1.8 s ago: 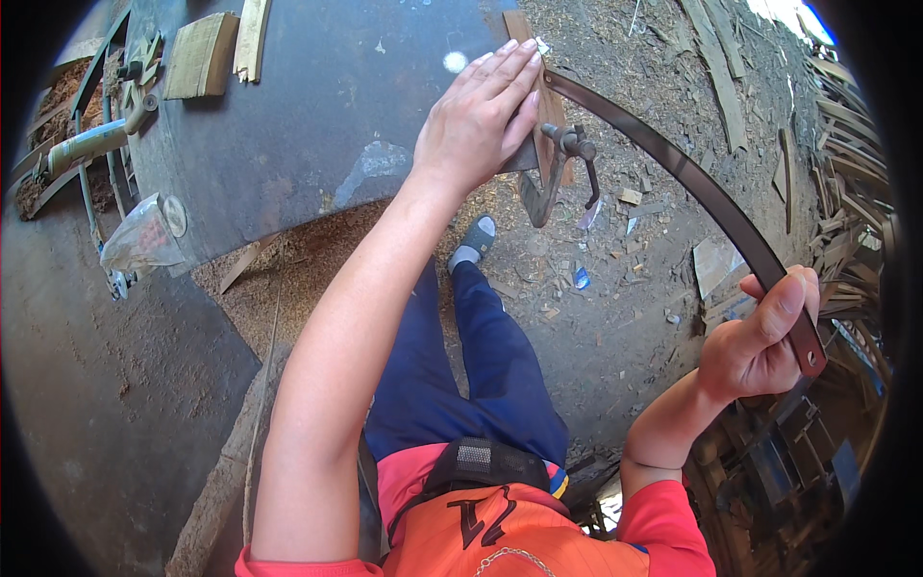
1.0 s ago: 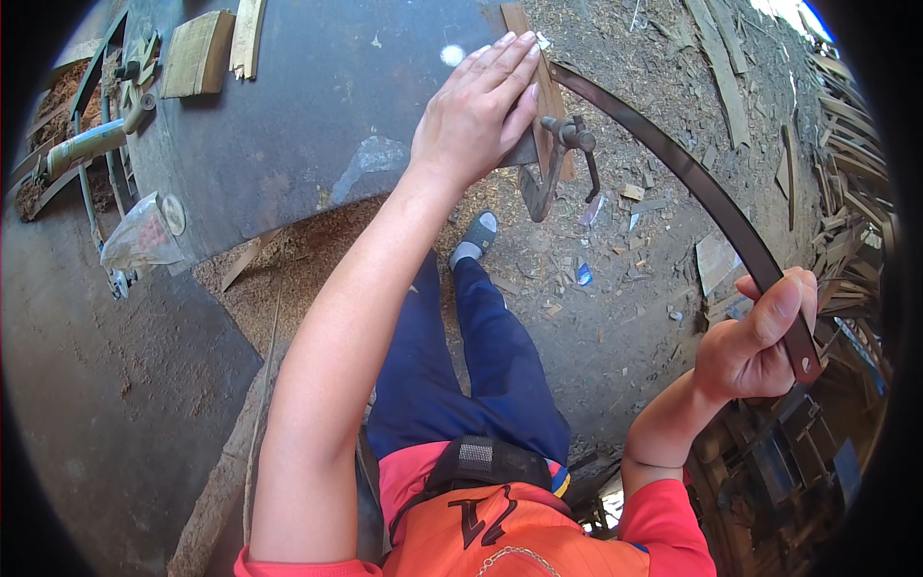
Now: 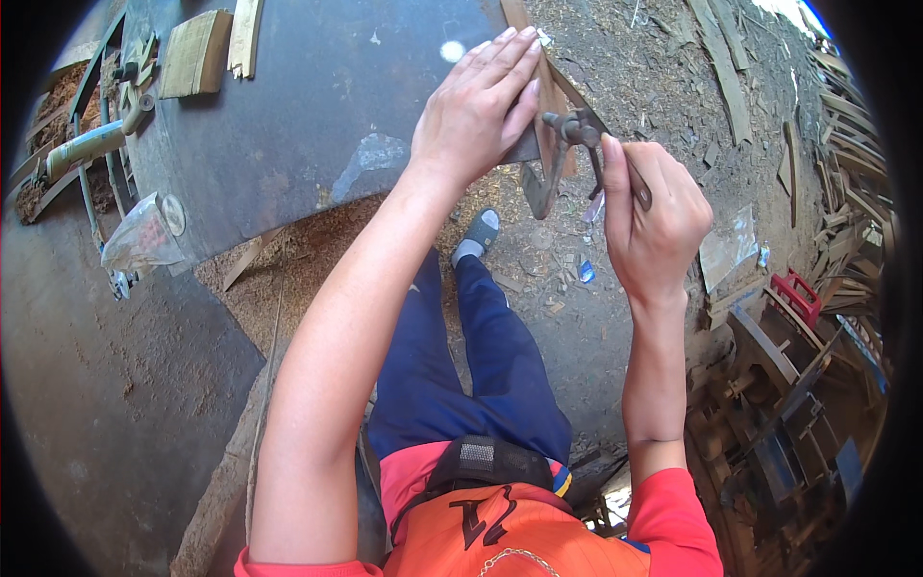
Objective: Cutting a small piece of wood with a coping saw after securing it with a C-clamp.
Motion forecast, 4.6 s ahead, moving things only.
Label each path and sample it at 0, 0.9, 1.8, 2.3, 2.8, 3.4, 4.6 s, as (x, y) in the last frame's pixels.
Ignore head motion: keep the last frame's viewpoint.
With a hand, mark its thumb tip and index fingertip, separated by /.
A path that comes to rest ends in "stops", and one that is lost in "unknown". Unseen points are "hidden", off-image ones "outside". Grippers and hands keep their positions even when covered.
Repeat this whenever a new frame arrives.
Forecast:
thin dark metal saw blade: (593, 121) (589, 146) (574, 144) (569, 130) (572, 153) (584, 155) (572, 101)
right hand: (607, 142)/(619, 159) (601, 190)/(608, 203) (579, 194)/(585, 191) (573, 183)/(581, 179) (582, 206)/(588, 188) (599, 237)/(609, 166) (584, 186)/(593, 111)

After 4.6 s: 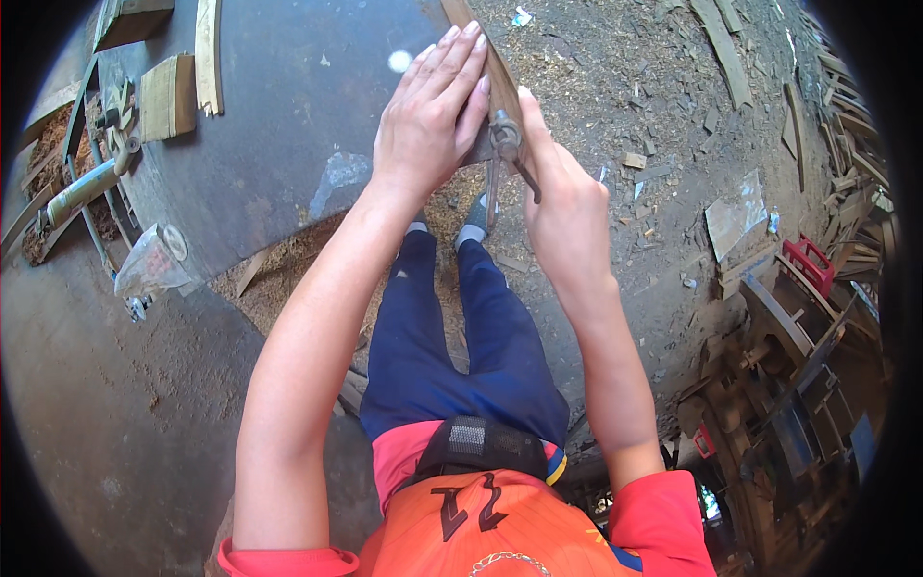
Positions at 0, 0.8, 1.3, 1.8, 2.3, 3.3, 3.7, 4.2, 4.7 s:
thin dark metal saw blade: (513, 92) (520, 118) (514, 80) (552, 172) (527, 93) (540, 93) (522, 79) (530, 81) (519, 76)
left hand: (482, 84)/(486, 39) (478, 83)/(470, 39) (488, 84)/(485, 44) (489, 85)/(486, 40) (495, 80)/(490, 38) (497, 89)/(493, 45) stops
right hand: (541, 177)/(534, 101) (553, 197)/(547, 126) (547, 163)/(538, 87) (572, 210)/(562, 136) (575, 144)/(532, 79) (583, 114)/(557, 78) (565, 95)/(536, 68) (567, 88)/(547, 69) (557, 84)/(533, 69)

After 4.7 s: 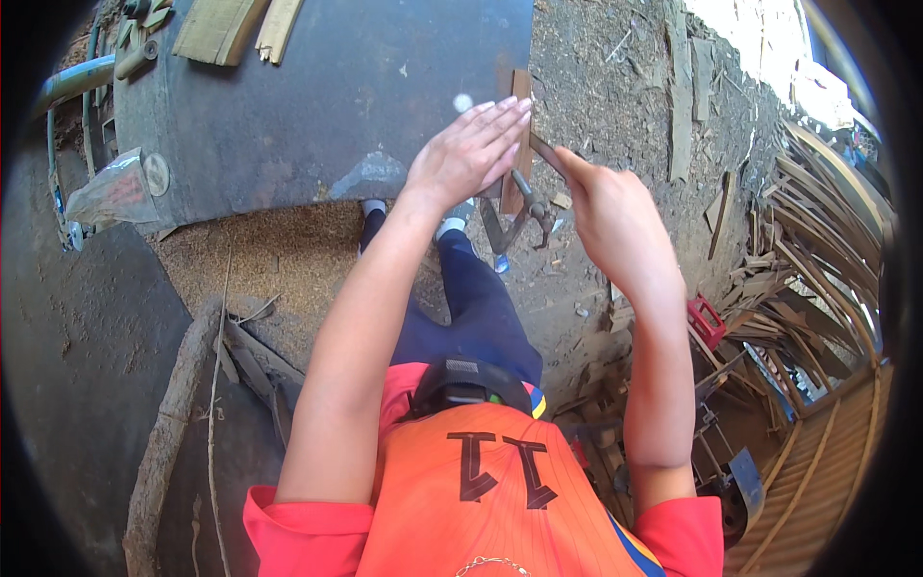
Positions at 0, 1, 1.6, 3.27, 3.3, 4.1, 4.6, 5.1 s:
thin dark metal saw blade: (554, 156) (570, 171) (561, 159) (548, 160) (557, 175) (551, 147) (581, 172) (577, 177)
right hand: (578, 176)/(563, 153) (581, 182)/(568, 158) (581, 174)/(568, 153) (579, 190)/(569, 161) (581, 196)/(570, 167) (577, 161)/(565, 144) (588, 177)/(577, 160) (596, 191)/(584, 165)

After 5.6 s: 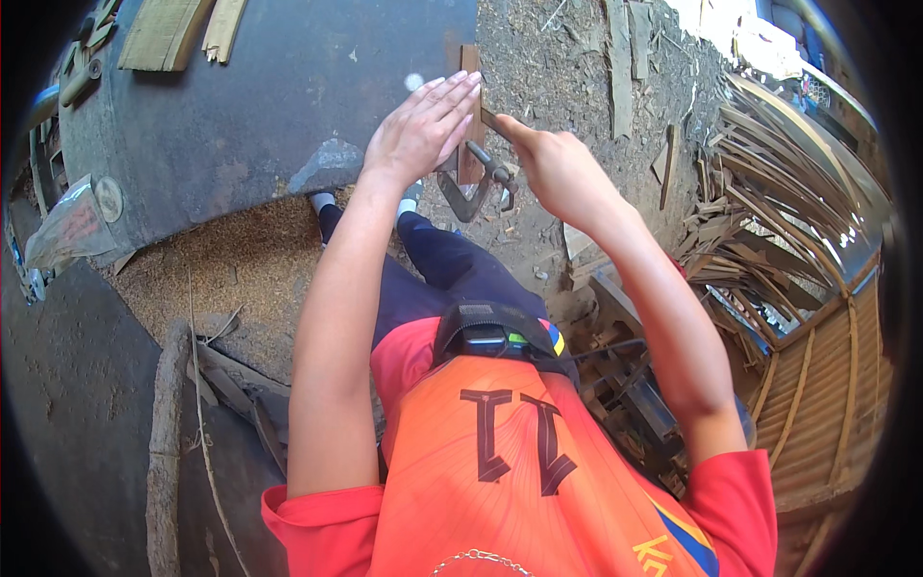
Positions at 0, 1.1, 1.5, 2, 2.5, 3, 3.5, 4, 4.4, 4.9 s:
thin dark metal saw blade: (498, 125) (491, 116) (522, 142) (516, 148) (507, 142) (504, 139) (509, 145) (499, 131) (506, 123) (506, 123)
right hand: (529, 146)/(511, 125) (521, 142)/(503, 114) (540, 154)/(524, 129) (546, 160)/(530, 130) (546, 168)/(527, 137) (535, 153)/(517, 125) (534, 159)/(516, 134) (528, 153)/(514, 126) (587, 157)/(571, 112) (517, 174)/(509, 156)

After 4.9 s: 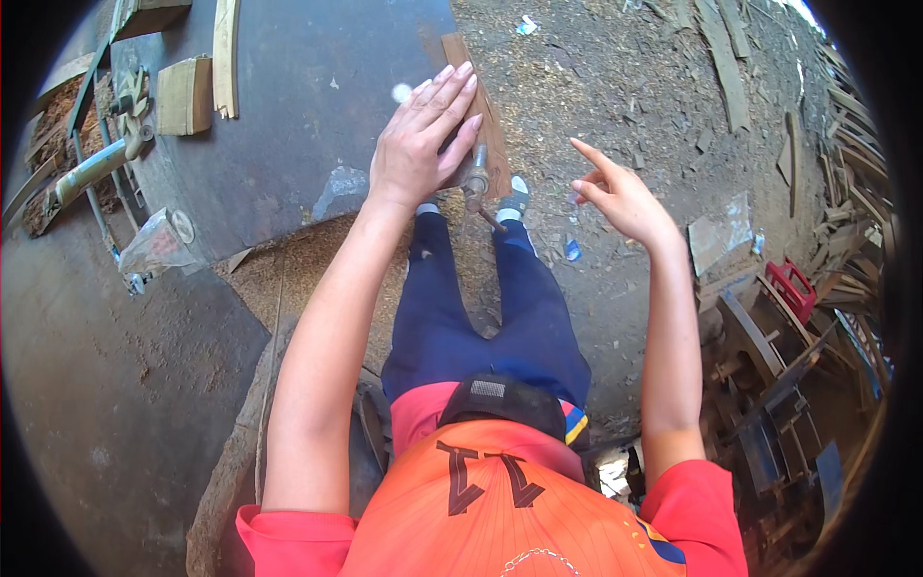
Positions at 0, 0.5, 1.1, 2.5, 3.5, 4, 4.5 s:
thin dark metal saw blade: (490, 107) (494, 101) (514, 160) (532, 207) (536, 218) (530, 226) (511, 224)
right hand: (583, 181)/(577, 158) (474, 122)/(480, 85) (498, 156)/(505, 150) (543, 213)/(536, 241) (542, 206)/(523, 231) (534, 216)/(527, 187) (533, 233)/(534, 168)

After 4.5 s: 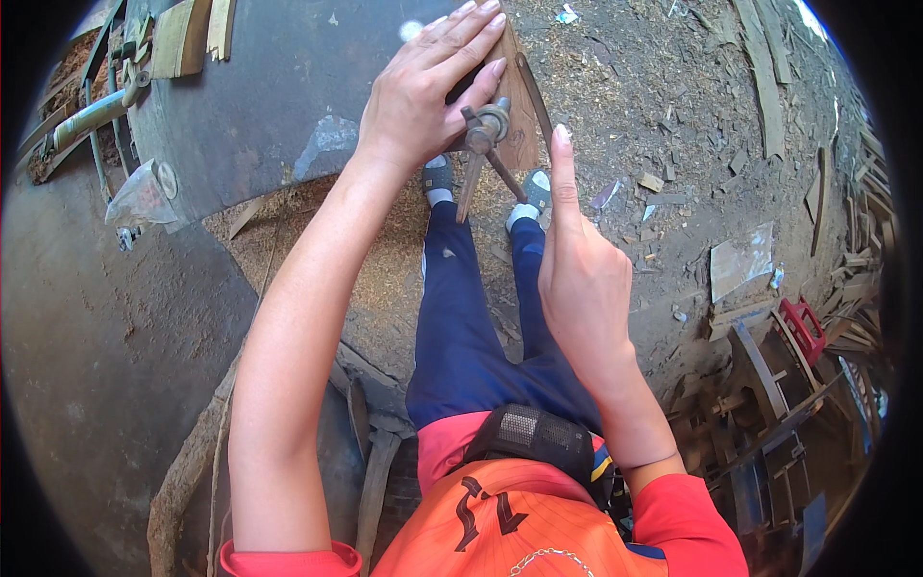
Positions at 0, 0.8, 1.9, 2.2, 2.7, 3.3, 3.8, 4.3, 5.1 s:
thin dark metal saw blade: (551, 141) (588, 162) (556, 164) (555, 191) (570, 209) (571, 191) (556, 93) (522, 86) (526, 88)
left hand: (497, 65)/(500, 15) (472, 56)/outside (506, 101)/(548, 46) (490, 95)/(549, 43) (490, 77)/(516, 16) (504, 68)/(518, 19) (489, 59)/outside (480, 57)/(464, 2) (482, 58)/(468, 3)
right hand: (557, 221)/(569, 137) (592, 180)/(594, 179) (564, 223)/(574, 167) (552, 276)/(576, 217) (587, 321)/(618, 258) (583, 315)/(612, 259) (574, 180)/(570, 168) (539, 144)/(539, 143) (544, 172)/(544, 166)

